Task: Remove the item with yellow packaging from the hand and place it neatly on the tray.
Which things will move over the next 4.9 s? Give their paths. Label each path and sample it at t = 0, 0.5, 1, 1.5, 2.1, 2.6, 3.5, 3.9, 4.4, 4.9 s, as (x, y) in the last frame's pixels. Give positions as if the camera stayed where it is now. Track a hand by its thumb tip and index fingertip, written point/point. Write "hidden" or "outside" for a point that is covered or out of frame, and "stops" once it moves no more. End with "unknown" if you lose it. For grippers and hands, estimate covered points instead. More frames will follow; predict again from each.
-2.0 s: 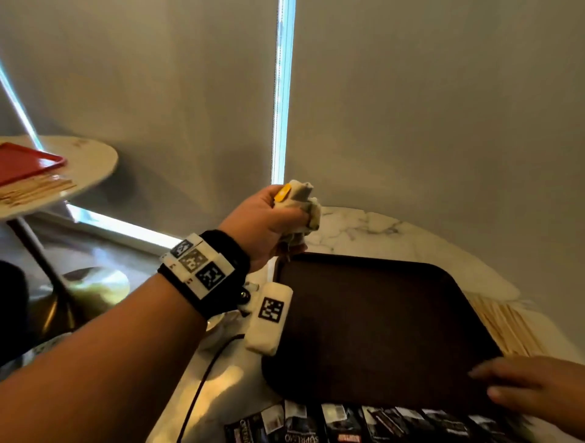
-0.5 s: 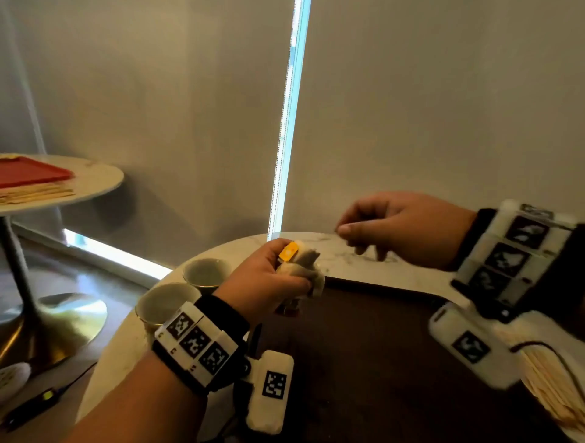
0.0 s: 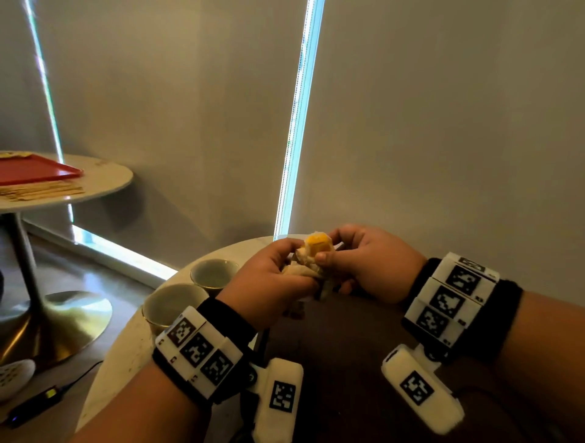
bunch of tea bags: (303, 268) (304, 268) (277, 242) (271, 237) (273, 237) (274, 237) (281, 245) (294, 260) stops
tea bag with yellow tag: (316, 246) (318, 241) (340, 267) (319, 304) (310, 298) (304, 296) (309, 296) stops
left hand: (315, 285)/(319, 250) (314, 272)/(316, 244) (283, 238)/(285, 215) (278, 233)/(277, 210) (280, 234)/(277, 211) (280, 234)/(276, 210) (289, 244)/(288, 218) (298, 261)/(301, 230) (293, 255)/(291, 236) (292, 245)/(296, 240)
right hand: (312, 255)/(312, 249) (316, 251)/(313, 241) (347, 272)/(346, 260) (330, 306)/(315, 297) (329, 301)/(312, 289) (320, 319)/(303, 295) (308, 268)/(307, 273) (290, 229)/(295, 240) (300, 248)/(301, 232) (303, 254)/(301, 229)

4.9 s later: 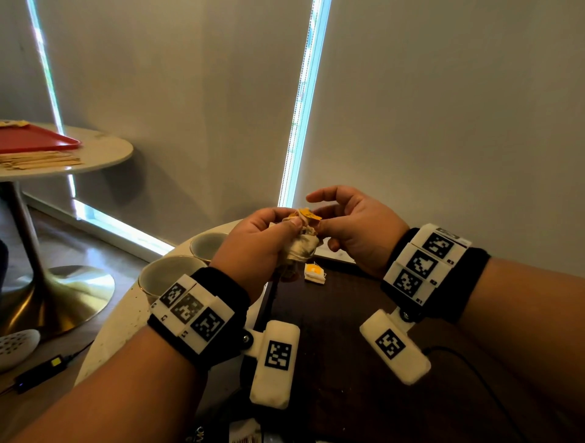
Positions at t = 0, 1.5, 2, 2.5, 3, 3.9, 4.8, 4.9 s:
bunch of tea bags: (300, 239) (289, 233) (289, 234) (290, 234) (290, 235) (296, 242) stops
tea bag with yellow tag: (309, 219) (324, 262) (311, 275) stops
tea bag with yellow tag: hidden hidden hidden hidden hidden (299, 220) (307, 214) (313, 210)
left hand: (298, 219)/(302, 214) (284, 213)/(285, 206) (285, 214)/(287, 208) (286, 216)/(287, 209) (287, 215)/(285, 208) (298, 223)/(292, 211) stops
right hand: (309, 229)/(308, 202) (337, 253)/(325, 252) (329, 278)/(314, 269) (326, 275)/(317, 265) (317, 274)/(305, 270) (308, 227)/(305, 219) (319, 218)/(317, 211) (324, 217)/(321, 209)

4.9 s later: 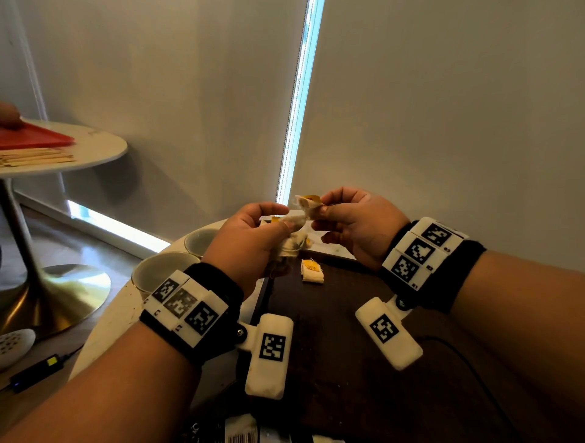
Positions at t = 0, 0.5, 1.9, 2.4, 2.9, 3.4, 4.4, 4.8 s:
tea bag with yellow tag: (309, 206) (301, 221) (324, 254) (314, 270) (313, 273) (312, 272) (307, 274) (307, 274)
left hand: (297, 219)/(291, 208) (294, 215)/(297, 220) (286, 218)/(291, 214) stops
right hand: (320, 212)/(317, 204) (316, 231)/(311, 216) (334, 257)/(320, 251) (325, 269)/(314, 266) (323, 272)/(313, 270) (319, 267)/(314, 267) (306, 254)/(306, 277) (308, 224)/(311, 226)

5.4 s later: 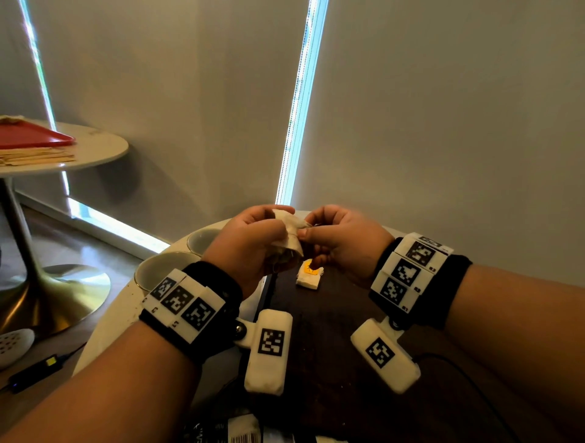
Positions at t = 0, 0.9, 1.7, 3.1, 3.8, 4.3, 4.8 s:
bunch of tea bags: (284, 239) (280, 237) (273, 233) stops
plain white tea bag: (292, 226) (306, 222) (291, 256) stops
left hand: (287, 232)/(294, 213) (272, 222)/(281, 210) (265, 214)/(273, 201) (267, 217)/(275, 203) stops
right hand: (296, 234)/(299, 227) (322, 222)/(305, 220) (306, 253)/(293, 252) (298, 253)/(292, 248) (304, 287)/(301, 287) (317, 274)/(309, 273) (308, 279)/(304, 283)

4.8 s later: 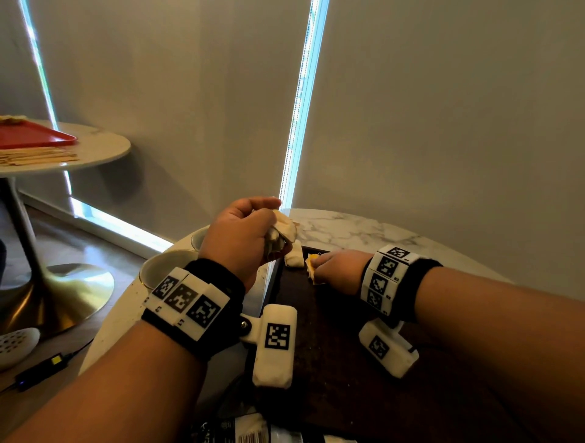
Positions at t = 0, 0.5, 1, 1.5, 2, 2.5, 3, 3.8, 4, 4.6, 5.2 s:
bunch of tea bags: (280, 233) (282, 238) (278, 234) (278, 237) (280, 236) (278, 246) (270, 224) stops
plain white tea bag: (285, 226) (291, 228) (286, 217) (297, 216) (307, 211) (293, 229) (315, 223) (290, 254) (290, 255) (290, 252) (293, 256)
left hand: (274, 215)/(281, 201) (280, 211)/(284, 200) (283, 220)/(285, 200) (276, 220)/(284, 204) (277, 221)/(283, 207) (297, 209)/(293, 212) (272, 208)/(268, 192) (274, 210)/(271, 193) stops
right hand: (313, 277)/(308, 281) (286, 213)/(293, 211) (290, 223)/(287, 216) (303, 221)/(303, 217) (311, 217)/(313, 213) (293, 228)/(294, 228) (321, 234)/(312, 222) (295, 255)/(294, 254) (295, 252)/(297, 254) (291, 268)/(287, 270) (318, 264)/(322, 266)

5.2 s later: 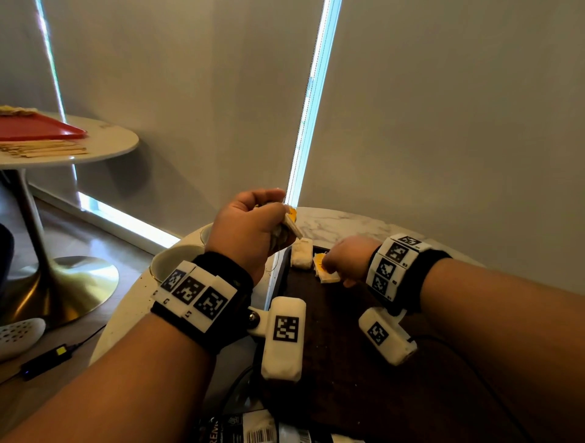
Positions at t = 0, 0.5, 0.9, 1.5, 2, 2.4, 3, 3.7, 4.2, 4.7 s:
bunch of tea bags: (282, 226) (284, 228) (284, 227) (282, 236) (280, 235) (281, 236) (283, 237) (283, 237) (291, 233) (295, 240)
tea bag with yellow tag: (292, 222) (294, 223) (296, 223) (306, 227) (336, 225) (326, 269) (324, 269) (321, 266) (325, 269) (325, 269)
left hand: (284, 209)/(284, 193) (288, 206)/(287, 195) (284, 195)/(286, 192) (284, 205)/(288, 194) (281, 204)/(285, 192) (283, 205)/(287, 193) (286, 206)/(289, 196) (287, 207)/(289, 197) (287, 209)/(300, 195) (300, 213)/(294, 199)
right hand: (325, 263)/(329, 266) (318, 214)/(317, 216) (291, 219)/(294, 216) (310, 217)/(312, 212) (342, 223)/(342, 215) (334, 266)/(328, 260) (337, 259)/(335, 256) (320, 284)/(311, 282) (318, 217)/(316, 213) (306, 213)/(307, 211)

